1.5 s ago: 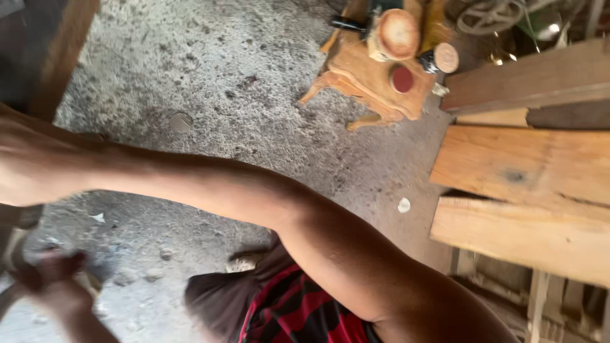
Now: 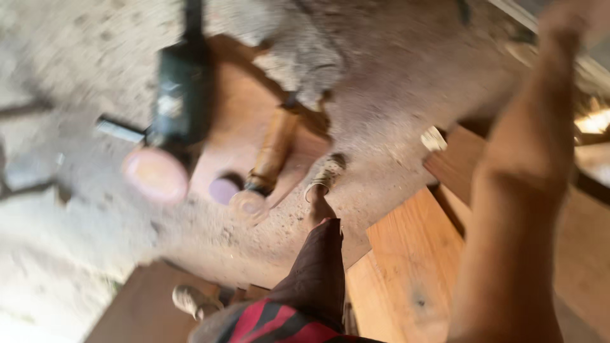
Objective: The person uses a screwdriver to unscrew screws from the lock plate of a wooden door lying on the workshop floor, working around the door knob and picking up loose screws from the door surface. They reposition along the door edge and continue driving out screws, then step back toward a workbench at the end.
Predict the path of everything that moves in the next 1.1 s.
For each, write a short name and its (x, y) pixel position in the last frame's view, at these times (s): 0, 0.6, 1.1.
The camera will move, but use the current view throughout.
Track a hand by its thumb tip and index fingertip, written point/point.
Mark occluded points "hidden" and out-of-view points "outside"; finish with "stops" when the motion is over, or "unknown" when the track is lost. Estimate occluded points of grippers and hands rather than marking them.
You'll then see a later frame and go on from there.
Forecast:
left hand: (197, 316)/(188, 294) (175, 331)/(171, 323) outside
right hand: outside (246, 190)/(241, 179) (66, 274)/(68, 262)

